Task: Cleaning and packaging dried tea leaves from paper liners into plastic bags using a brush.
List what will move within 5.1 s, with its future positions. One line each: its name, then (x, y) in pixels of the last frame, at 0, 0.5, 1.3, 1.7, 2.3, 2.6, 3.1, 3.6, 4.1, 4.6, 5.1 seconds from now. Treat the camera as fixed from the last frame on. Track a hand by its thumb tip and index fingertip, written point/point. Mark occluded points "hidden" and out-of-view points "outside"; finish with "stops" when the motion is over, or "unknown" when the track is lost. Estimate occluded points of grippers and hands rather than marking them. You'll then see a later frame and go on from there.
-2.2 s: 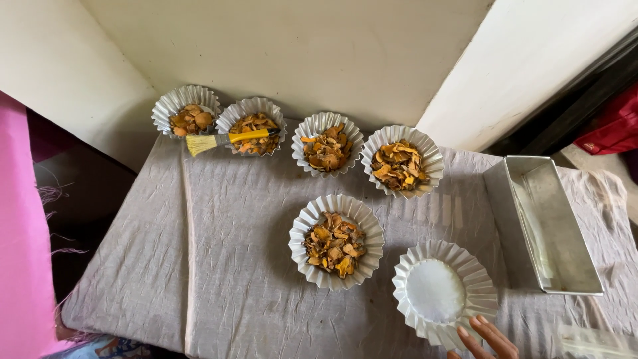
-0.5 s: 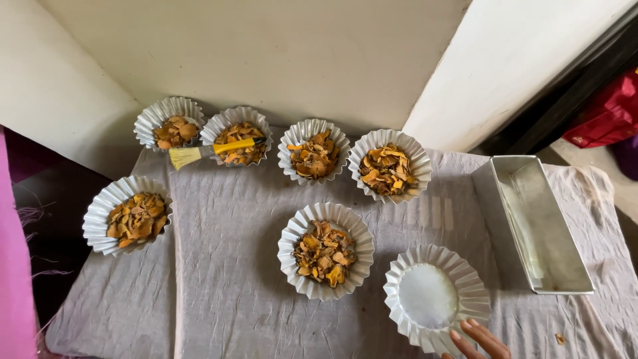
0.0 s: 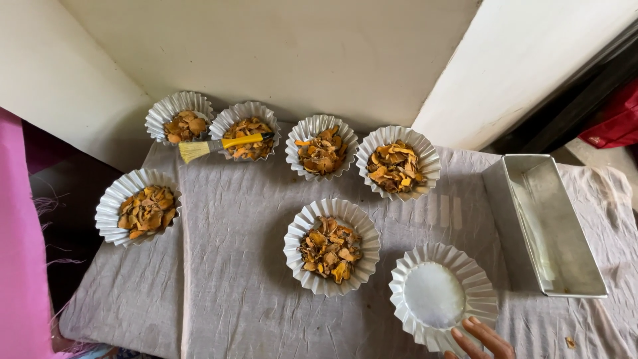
yellow-handled brush: (224, 145) (224, 145) (224, 145) (226, 140) (232, 182) (261, 187) (256, 189) (244, 193) (249, 216) (267, 221) (258, 216)
fluted metal tin with leaves and crumbs: (332, 246) (332, 246) (332, 246) (332, 247) (315, 230) stops
wide fluted metal tin: (443, 296) (443, 296) (443, 296) (443, 296) (443, 296) (438, 263) (413, 246) stops
right hand: (447, 350)/(454, 331) (456, 345)/(460, 328) (400, 346)/(406, 328) (357, 293)/(345, 280) (391, 329)/(403, 295) (408, 304)/(404, 281) (390, 303)/(394, 264) (314, 241)/(316, 236) (326, 227)/(328, 217) (352, 224)/(353, 216) (364, 246)/(362, 231)

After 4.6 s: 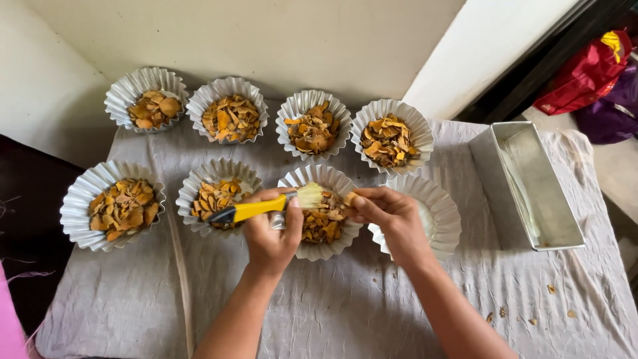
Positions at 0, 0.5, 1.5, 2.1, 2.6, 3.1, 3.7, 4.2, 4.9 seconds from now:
yellow-handled brush: (267, 205) (256, 201) (280, 211) (256, 202) (267, 204) (267, 207) (272, 202) (248, 204) (260, 215)
dried orange leaf pieces: (322, 218) (322, 218) (350, 208) (316, 217) (316, 217) (335, 211) (346, 210) (311, 217) (329, 199)
left hand: (296, 200)/(277, 195) (287, 196)/(265, 190) (311, 209)/(299, 202) (286, 196)/(268, 188) (295, 199)/(279, 192) (300, 205)/(284, 196) (301, 205)/(287, 194) (283, 198)/(261, 188) (292, 206)/(273, 197)
right hand: (356, 200)/(355, 192) (366, 221)/(363, 206) (365, 216)/(363, 214) (335, 229)/(338, 218) (330, 223)/(337, 215) (342, 208)/(343, 206) (365, 212)/(361, 216) (354, 221)/(351, 211) (331, 200)/(331, 192)

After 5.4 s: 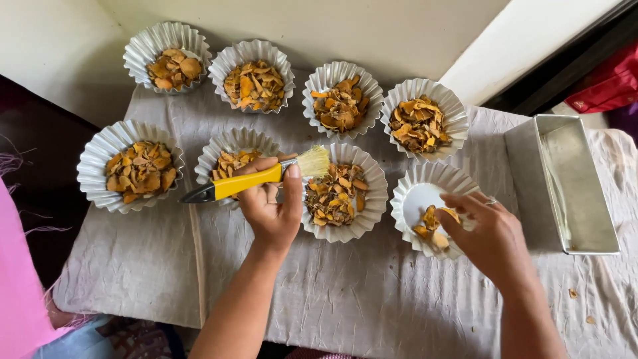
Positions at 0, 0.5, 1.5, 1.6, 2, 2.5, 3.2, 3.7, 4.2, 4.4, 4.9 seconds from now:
yellow-handled brush: (259, 177) (259, 177) (292, 187) (305, 199) (296, 178) (287, 173) (282, 171) (282, 176) (270, 168) (271, 168) (279, 172)
dried orange leaf pieces: (336, 195) (336, 195) (359, 181) (363, 184) (434, 222) (434, 222) (349, 180) (356, 177) (431, 225) (403, 214) (345, 192)
left hand: (295, 172)/(275, 162) (294, 169)/(273, 159) (322, 181)/(311, 172) (333, 188)/(322, 178) (321, 178)/(311, 164) (315, 169)/(299, 157) (311, 172)/(297, 159) (311, 176)/(300, 164) (299, 169)/(286, 157) (300, 168)/(284, 156) (306, 171)/(291, 158)
right hand: (435, 218)/(437, 201) (349, 197)/(340, 183) (363, 190)/(364, 181) (363, 191)/(366, 179) (433, 215)/(440, 203) (334, 202)/(339, 193) (345, 196)/(344, 183) (366, 177)/(364, 171) (426, 214)/(429, 193) (368, 199)/(366, 179) (341, 196)/(343, 189)

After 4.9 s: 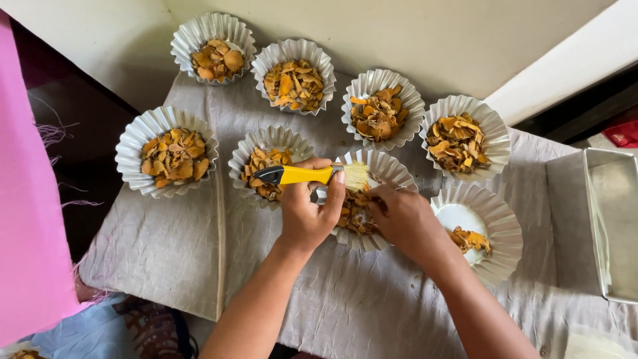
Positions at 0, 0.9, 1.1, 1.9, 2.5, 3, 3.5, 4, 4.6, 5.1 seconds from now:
yellow-handled brush: (314, 176) (316, 182) (322, 178) (312, 175) (333, 189) (311, 180) (321, 177) (317, 178) stops
dried orange leaf pieces: (373, 202) (451, 226) (462, 248) (462, 248) (388, 184) (420, 195) (465, 240) (465, 240) (373, 199) (392, 193)
left hand: (342, 178)/(328, 164) (346, 185)/(336, 172) (348, 181)/(338, 168) (341, 176)/(327, 161) (361, 192)/(351, 178) (345, 182)/(334, 170) (349, 181)/(338, 167) (345, 179)/(332, 164) stops
right hand: (368, 206)/(371, 199) (455, 233)/(448, 219) (458, 234)/(462, 220) (368, 214)/(371, 196) (386, 187)/(382, 180) (427, 196)/(422, 190) (457, 233)/(460, 210) (363, 227)/(363, 200) (371, 205)/(369, 189) (400, 187)/(388, 184)

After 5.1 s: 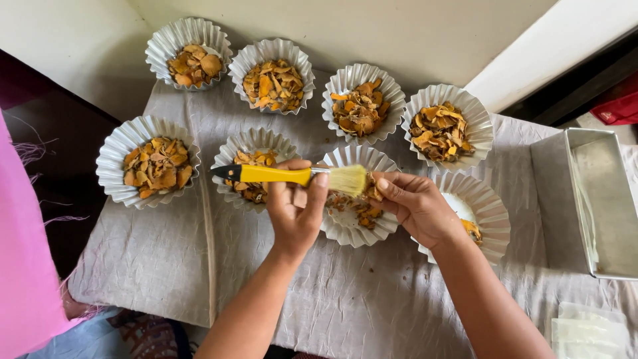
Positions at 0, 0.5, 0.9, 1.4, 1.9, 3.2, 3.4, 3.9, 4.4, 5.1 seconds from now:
yellow-handled brush: (292, 177) (292, 169) (296, 169) (293, 173) (291, 174) (305, 169) (309, 173) (297, 172) (288, 174) (287, 173)
dried orange leaf pieces: (374, 187) (427, 207) (449, 229) stops
left hand: (324, 179)/(310, 166) (321, 174)/(309, 161) (324, 173)/(313, 160) (322, 174)/(307, 159) (322, 174)/(306, 159) (332, 173)/(317, 159) (336, 175)/(324, 160) (325, 173)/(313, 161) (318, 173)/(303, 162) (318, 173)/(303, 161)
right hand: (382, 181)/(370, 179) (437, 218)/(429, 203) (443, 226)/(447, 202) (346, 209)/(354, 206) (346, 206)/(352, 203) (551, 301)/(561, 276) (458, 271)/(455, 245) (354, 207)/(360, 196) (331, 214)/(339, 191) (349, 216)/(355, 198)

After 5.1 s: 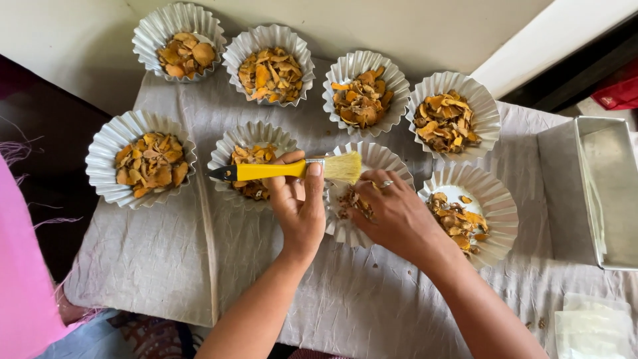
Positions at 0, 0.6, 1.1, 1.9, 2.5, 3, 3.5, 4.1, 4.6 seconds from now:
yellow-handled brush: (289, 170) (293, 171) (315, 177) (303, 175) (362, 195) (334, 178) (324, 170) stops
dried orange leaf pieces: (458, 222) (458, 222) (389, 185) (458, 224) stops
left hand: (321, 169)/(305, 156) (327, 171)/(311, 158) (344, 183)/(332, 168) (331, 180)/(321, 164) (367, 192)/(371, 187) (349, 178)/(344, 164) (339, 168)/(330, 153) stops
right hand: (353, 212)/(358, 192) (355, 202)/(358, 198) (381, 182)/(377, 178) (470, 217)/(465, 204) (420, 207)/(422, 195) (360, 208)/(366, 196) (351, 219)/(347, 215) (371, 227)/(375, 218) (361, 224)/(351, 223)

